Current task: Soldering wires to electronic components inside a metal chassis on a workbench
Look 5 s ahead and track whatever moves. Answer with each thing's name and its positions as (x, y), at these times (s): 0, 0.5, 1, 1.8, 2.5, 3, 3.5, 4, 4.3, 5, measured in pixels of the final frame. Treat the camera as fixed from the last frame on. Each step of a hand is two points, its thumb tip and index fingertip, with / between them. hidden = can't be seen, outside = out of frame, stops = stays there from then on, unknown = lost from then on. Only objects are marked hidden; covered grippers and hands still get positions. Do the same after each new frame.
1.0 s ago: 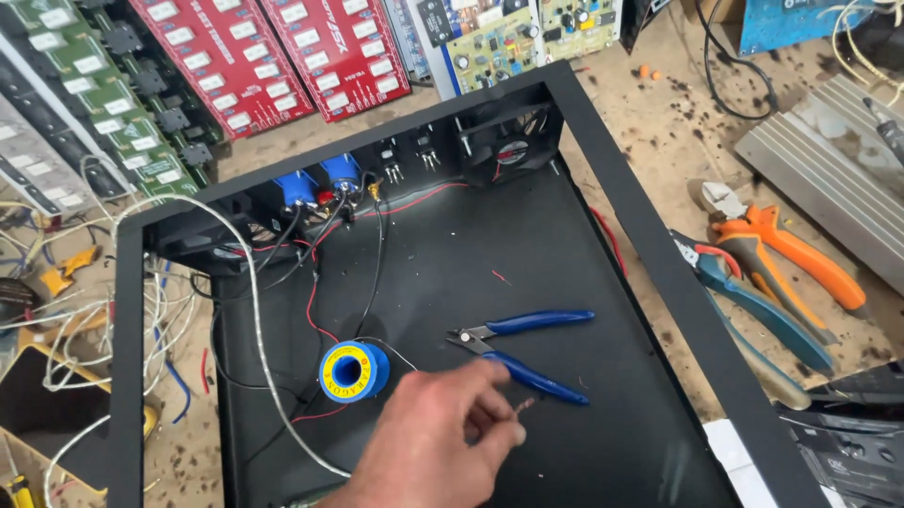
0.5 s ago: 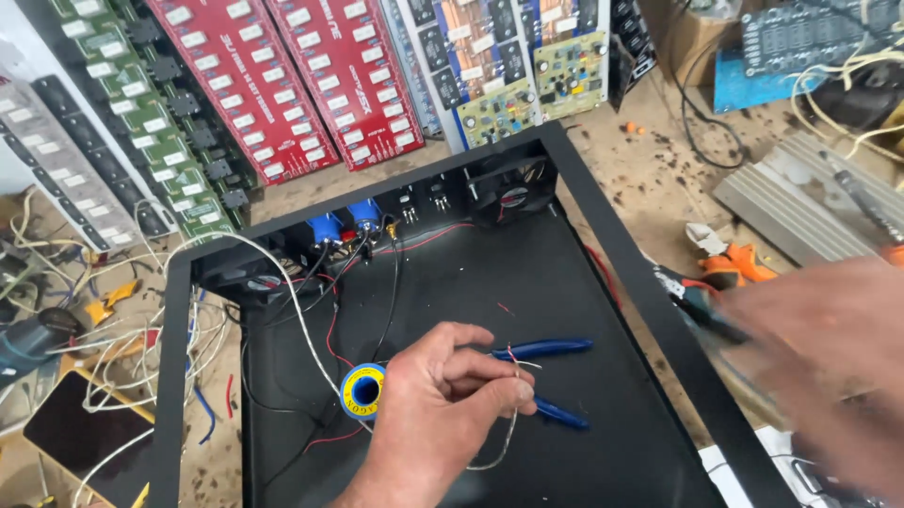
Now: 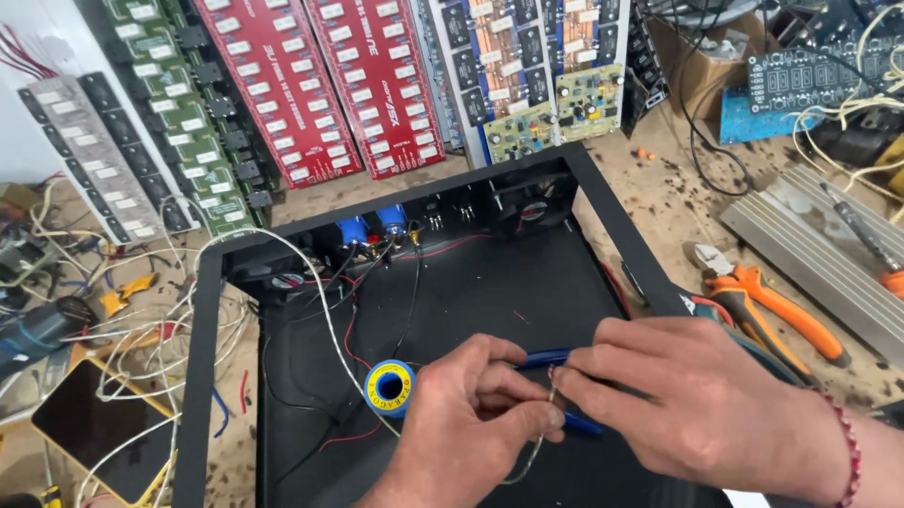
white cable: (360, 392) (399, 365) (414, 362) (388, 361) (405, 409) (354, 406) (359, 397) (358, 398) (357, 401) (351, 378)
long-nose pliers with teal and grey handles: (714, 347) (714, 347) (714, 347) (714, 347) (714, 347) (661, 322) (636, 343) (596, 357) (587, 360) (587, 369)
left hand: (558, 411)/(531, 367) (630, 454)/(639, 367) (615, 460)/(631, 390) (548, 461)/(599, 413) (576, 477)/(598, 455) (516, 415)/(517, 410) (523, 389)/(529, 388) (525, 388)/(527, 395) (525, 391)/(529, 394) (478, 377)/(469, 367)
right hand: (596, 396)/(564, 381) (820, 382)/(802, 361) (787, 408)/(767, 389) (724, 444)/(703, 427) (662, 396)/(651, 384) (771, 380)/(744, 358) (686, 381)/(667, 328) (646, 390)/(650, 348) (638, 392)/(645, 354) (638, 405)/(643, 366)

